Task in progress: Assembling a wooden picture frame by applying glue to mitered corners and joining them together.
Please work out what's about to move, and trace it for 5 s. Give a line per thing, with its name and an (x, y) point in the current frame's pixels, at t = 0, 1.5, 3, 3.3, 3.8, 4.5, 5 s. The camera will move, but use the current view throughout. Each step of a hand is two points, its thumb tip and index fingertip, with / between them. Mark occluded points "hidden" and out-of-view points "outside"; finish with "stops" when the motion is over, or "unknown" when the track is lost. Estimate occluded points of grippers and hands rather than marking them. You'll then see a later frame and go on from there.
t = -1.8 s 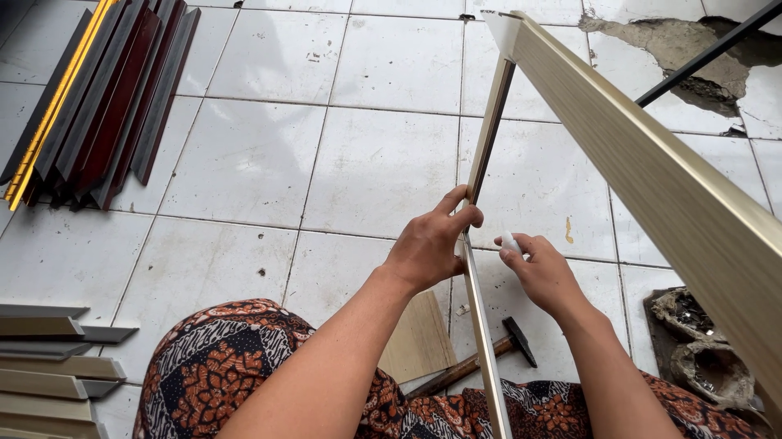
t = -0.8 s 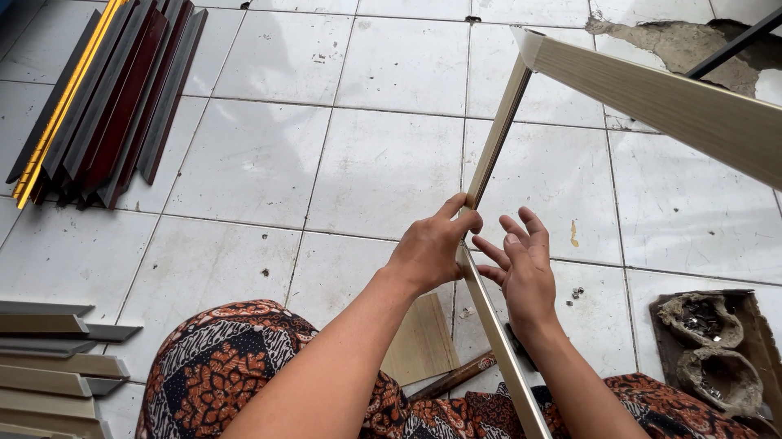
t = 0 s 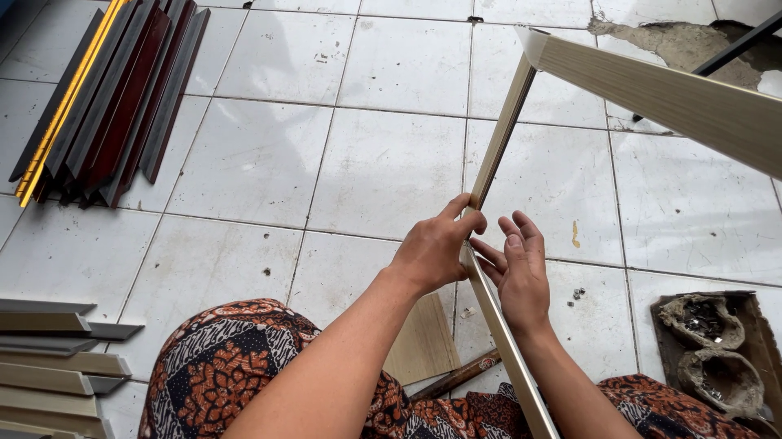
gold picture frame with grey back: (599, 207) (627, 156) (390, 119) (391, 129) (414, 162) (417, 165) (406, 155)
small white glue bottle: hidden hidden (501, 244) (514, 243) (516, 249) (524, 250) (496, 254)
left hand: (462, 266)/(481, 232) (489, 249)/(503, 221) (428, 206)/(417, 193) (427, 207)/(412, 197) (441, 230)/(423, 227) (443, 231)/(423, 229) (428, 219)/(402, 218)
right hand: (514, 237)/(517, 213) (486, 244)/(489, 234) (487, 255)/(485, 246) (501, 245)/(494, 243) (486, 242)/(499, 250) (494, 235)/(507, 253) (483, 256)/(481, 273)

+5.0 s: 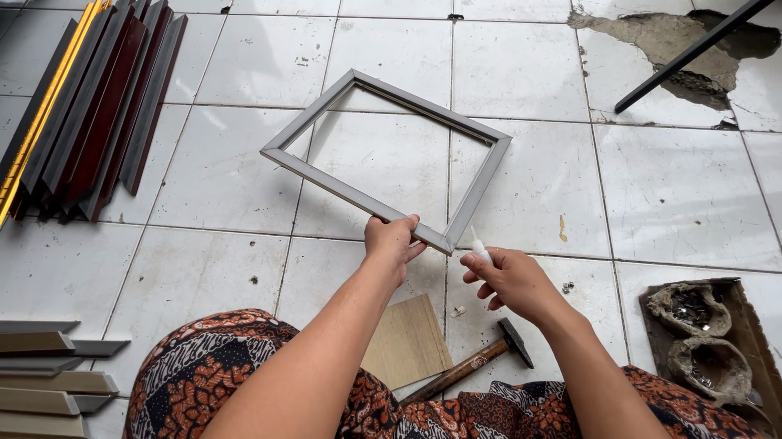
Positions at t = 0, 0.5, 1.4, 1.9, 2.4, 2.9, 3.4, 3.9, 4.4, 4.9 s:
small white glue bottle: (481, 252) (474, 259) (478, 258) (479, 259) (489, 244) (526, 244) stops
right hand: (469, 255)/(468, 272) (462, 263)/(477, 291) (462, 261)/(468, 277) (462, 263)/(471, 273) (478, 245)/(476, 257) (523, 247)/(526, 230) (496, 232)/(483, 245) (440, 265)/(445, 238) (479, 234)/(481, 254) (471, 249)/(461, 261)

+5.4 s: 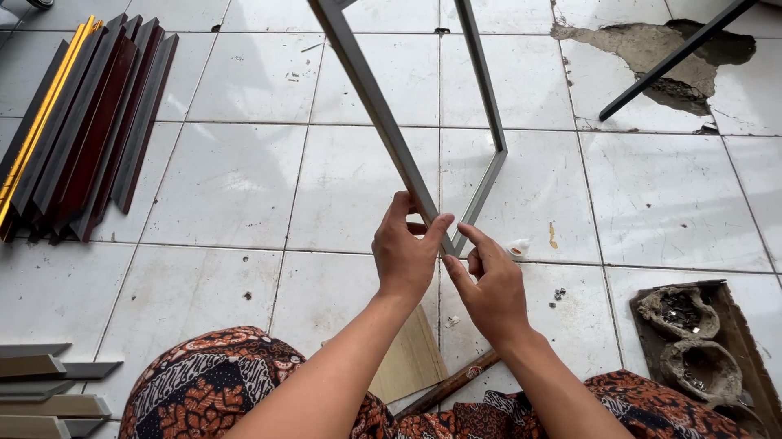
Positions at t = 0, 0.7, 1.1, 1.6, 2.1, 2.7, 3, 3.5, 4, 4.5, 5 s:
gold picture frame with grey back: (428, 110) (505, 137) (524, 138) (554, 146) (442, 170) (494, 123) (473, 129) (518, 105) (508, 81) (485, 131) (563, 101)
left hand: (451, 216)/(427, 204) (395, 186)/(419, 195) (387, 163)/(409, 181) (496, 232)/(484, 208) (310, 188)/(337, 193) (396, 172)/(416, 182) (350, 150)/(392, 173) (431, 203)/(449, 186) (421, 180)/(431, 178) (370, 184)/(388, 189) (452, 182)/(413, 179)
right hand: (448, 256)/(463, 229) (502, 236)/(482, 226) (544, 220)/(526, 211) (566, 216)/(548, 200) (555, 217)/(504, 201) (567, 209)/(537, 226) (571, 203)/(552, 203) (593, 207)/(579, 201) (465, 236)/(483, 194) (517, 213)/(489, 211) (525, 214)/(501, 206)

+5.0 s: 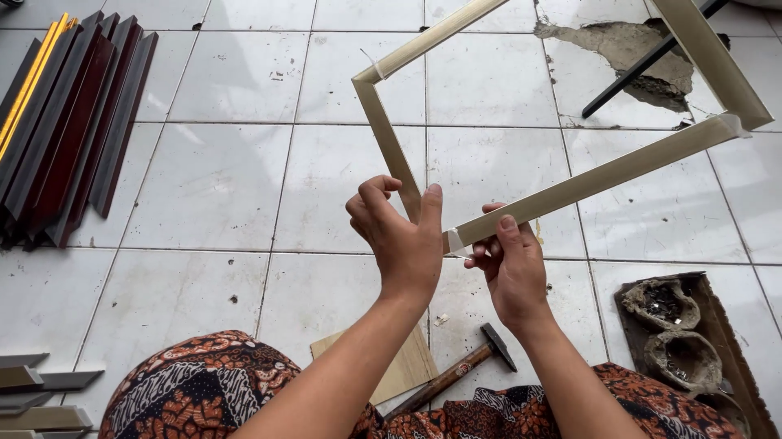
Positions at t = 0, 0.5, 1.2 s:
gold picture frame with grey back: (544, 104) (529, 135) (403, 113)
left hand: (436, 185)/(398, 182) (409, 197)/(414, 201) (370, 179)/(378, 181)
right hand: (509, 215)/(486, 208) (500, 217)/(478, 200) (488, 234)/(473, 211)

